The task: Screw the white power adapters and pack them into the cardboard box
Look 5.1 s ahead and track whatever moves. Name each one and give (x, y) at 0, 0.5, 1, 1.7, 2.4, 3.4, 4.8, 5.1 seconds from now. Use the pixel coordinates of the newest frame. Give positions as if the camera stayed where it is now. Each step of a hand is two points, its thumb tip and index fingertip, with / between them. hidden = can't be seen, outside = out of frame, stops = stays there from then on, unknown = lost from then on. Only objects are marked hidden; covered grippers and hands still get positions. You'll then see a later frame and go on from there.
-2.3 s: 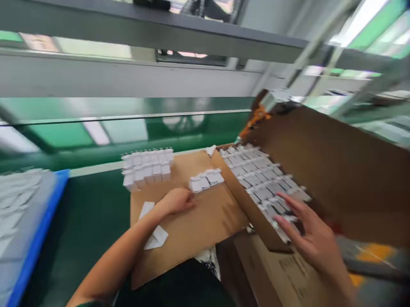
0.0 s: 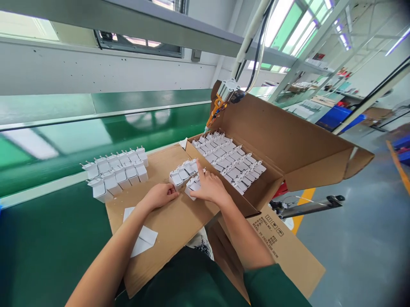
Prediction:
bunch of white power adapters: (193, 186) (196, 185) (188, 177) (190, 171) stops
bunch of white power adapters: (256, 171) (256, 171) (256, 171) (256, 171) (252, 172) (224, 183) (175, 185) (175, 185)
left hand: (179, 193)/(173, 197) (179, 193)/(173, 197) (175, 186)/(172, 191) (171, 182)/(166, 180) (170, 183)/(163, 180) (168, 185)/(167, 183) (169, 195)/(167, 188) (168, 195)/(165, 188)
right hand: (192, 193)/(198, 161) (192, 198)/(210, 173) (184, 188)/(199, 166) (265, 173)/(265, 153) (258, 176)/(256, 156) (215, 200)/(214, 165) (253, 187)/(254, 161) (246, 190)/(253, 162)

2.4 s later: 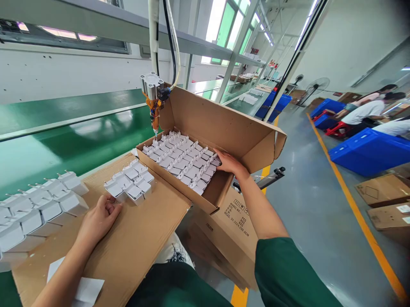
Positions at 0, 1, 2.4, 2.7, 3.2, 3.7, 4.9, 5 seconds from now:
bunch of white power adapters: (212, 165) (173, 193) (123, 207) stops
bunch of white power adapters: (201, 182) (201, 182) (201, 182) (201, 182) (206, 172) (168, 202) (151, 195) (151, 195)
left hand: (122, 205)/(114, 203) (121, 206)/(119, 205) (120, 221)/(120, 211) (119, 221)/(117, 212) (120, 221)/(121, 210) stops
right hand: (218, 168)/(213, 149) (170, 212)/(162, 173) (212, 182)/(209, 155) (208, 185)/(210, 156) (208, 182)/(211, 153) (178, 210)/(181, 164) (200, 192)/(196, 167) (200, 192)/(197, 166)

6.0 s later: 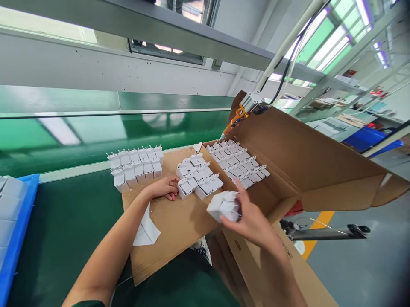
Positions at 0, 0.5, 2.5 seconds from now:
bunch of white power adapters: (224, 206) (194, 204) hidden
left hand: (178, 194)/(182, 186) (179, 193)/(182, 185) outside
right hand: (226, 214)/(238, 178) (189, 214)/(206, 190) (178, 268)/(172, 272)

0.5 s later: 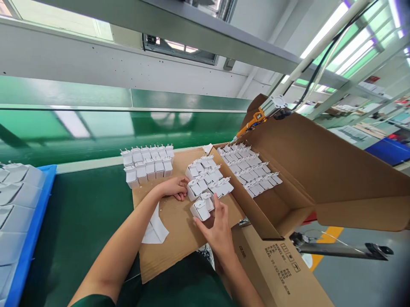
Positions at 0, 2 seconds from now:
left hand: (186, 193)/(189, 185) outside
right hand: (197, 216)/(215, 193) (184, 270)/(178, 273)

